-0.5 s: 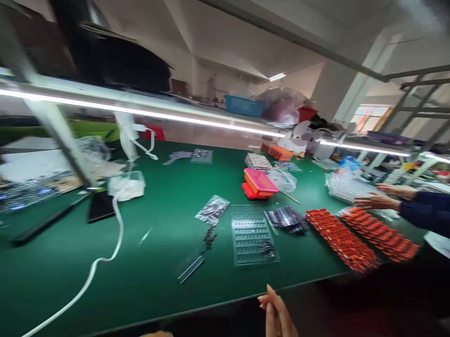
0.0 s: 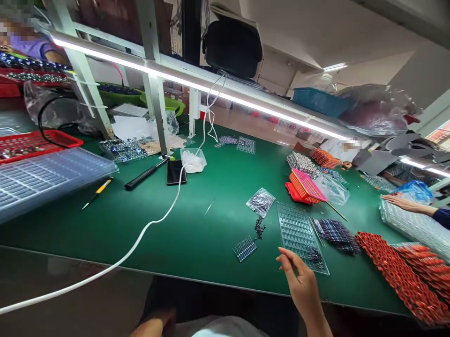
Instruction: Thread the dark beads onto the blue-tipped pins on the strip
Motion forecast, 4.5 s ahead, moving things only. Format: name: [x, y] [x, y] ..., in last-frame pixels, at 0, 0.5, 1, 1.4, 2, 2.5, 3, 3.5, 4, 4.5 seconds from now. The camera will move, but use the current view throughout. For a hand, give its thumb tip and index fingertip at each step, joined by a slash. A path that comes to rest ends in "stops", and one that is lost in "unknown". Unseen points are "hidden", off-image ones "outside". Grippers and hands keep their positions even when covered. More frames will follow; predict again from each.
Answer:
strip of blue-tipped pins: [245, 249] [245, 249] [249, 243] [242, 245] [254, 240] [254, 239] [255, 239] [257, 239] stops
small dark bead: hidden hidden hidden hidden [269, 233] [265, 225] [266, 226] stops
right hand: [282, 259]/[278, 249] [257, 249]/[257, 246] [265, 239]/[262, 238] [264, 237]/[261, 240] [272, 229]/[268, 236] [269, 230]/[267, 225] [269, 233]/[268, 225] [271, 233]/[271, 229] stops

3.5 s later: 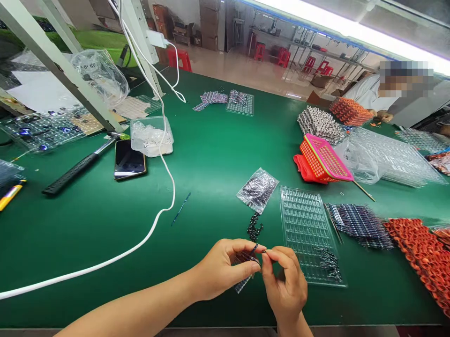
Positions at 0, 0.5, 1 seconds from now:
strip of blue-tipped pins: [245, 269] [249, 259] [248, 264]

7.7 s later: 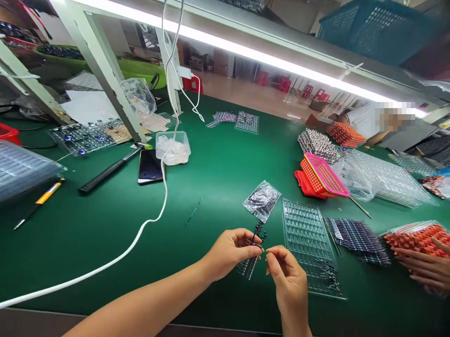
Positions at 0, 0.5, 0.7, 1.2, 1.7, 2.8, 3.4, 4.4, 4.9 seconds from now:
strip of blue-tipped pins: [249, 259] [253, 259] [253, 259] [243, 245] [244, 253] [246, 242] [242, 242] [255, 252] [255, 253]
left hand: [265, 252]/[260, 245] [266, 253]/[261, 245] [265, 250]/[260, 245] [255, 238]/[252, 234] [258, 246]/[254, 242] [256, 235]/[249, 236] [253, 231]/[247, 232] [268, 254]/[257, 253] [267, 254]/[258, 254]
right hand: [268, 255]/[266, 255] [267, 256]/[265, 255] [267, 257]/[264, 255] [255, 259]/[252, 263] [265, 259]/[260, 252] [327, 268]/[327, 267] [254, 261]/[250, 265] [271, 259]/[271, 254] [270, 259]/[271, 255]

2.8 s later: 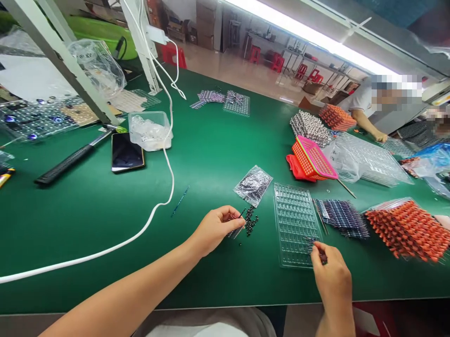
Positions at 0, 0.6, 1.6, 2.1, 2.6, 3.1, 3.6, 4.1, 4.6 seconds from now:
strip of blue-tipped pins: [236, 227] [233, 228] [246, 238] stops
left hand: [247, 220]/[239, 221] [244, 216]/[238, 218] [258, 239]/[248, 238] stops
right hand: [315, 246]/[315, 244] [245, 244]/[241, 249] [262, 242]/[262, 238] [261, 242]/[262, 239] [260, 243]/[258, 237] [259, 242]/[260, 241] [260, 243]/[261, 240] [260, 243]/[259, 239] [260, 241]/[260, 236]

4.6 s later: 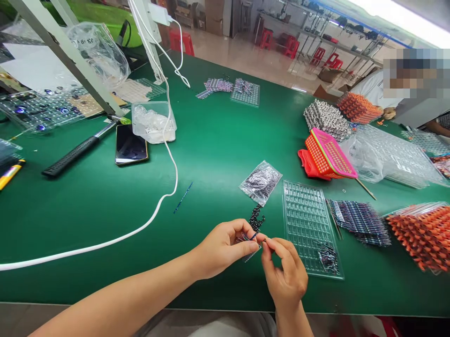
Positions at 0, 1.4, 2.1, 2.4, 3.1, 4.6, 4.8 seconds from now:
strip of blue-tipped pins: [248, 245] [251, 246] [251, 247] [253, 250] [249, 249] [247, 264] [245, 261]
small dark bead: [264, 241] [263, 243] [262, 245] [263, 248] [263, 251] [261, 256] [261, 251]
left hand: [264, 246]/[250, 243] [264, 247]/[254, 243] [261, 248]/[255, 245] [262, 250]/[259, 248] [259, 250]/[257, 253] [261, 255]/[253, 256] [259, 248]/[252, 249]
right hand: [266, 245]/[267, 241] [266, 249]/[265, 248] [265, 250]/[265, 251] [265, 251]/[265, 252] [266, 256]/[264, 254] [262, 255]/[260, 257] [262, 250]/[259, 250]

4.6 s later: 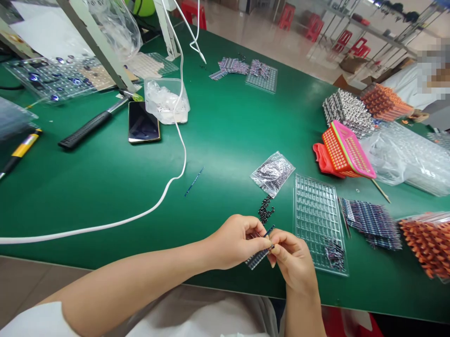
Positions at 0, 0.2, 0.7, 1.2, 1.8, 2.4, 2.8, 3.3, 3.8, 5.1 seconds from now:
strip of blue-tipped pins: [258, 253] [257, 249] [257, 247] [258, 246] [259, 247] [258, 253] [258, 255] [259, 253] [267, 236] [265, 239]
small dark bead: [272, 246] [271, 241] [272, 239] [272, 237] [272, 241] [272, 248] [271, 250] hidden hidden hidden
left hand: [274, 245]/[265, 245] [272, 239]/[263, 239] [273, 237]/[263, 236] [272, 237]/[262, 236] [272, 239]/[263, 237] [274, 246]/[265, 245] [273, 249]/[265, 247] [272, 246]/[264, 246] [275, 240]/[273, 226] [277, 231]/[268, 231]
right hand: [273, 246]/[270, 247] [274, 241]/[270, 241] [275, 238]/[270, 238] [275, 238]/[271, 237] [275, 241]/[272, 239] [274, 249]/[274, 247] [272, 252]/[273, 249] [271, 251]/[272, 248] [280, 238]/[275, 238] [350, 256]/[345, 251]

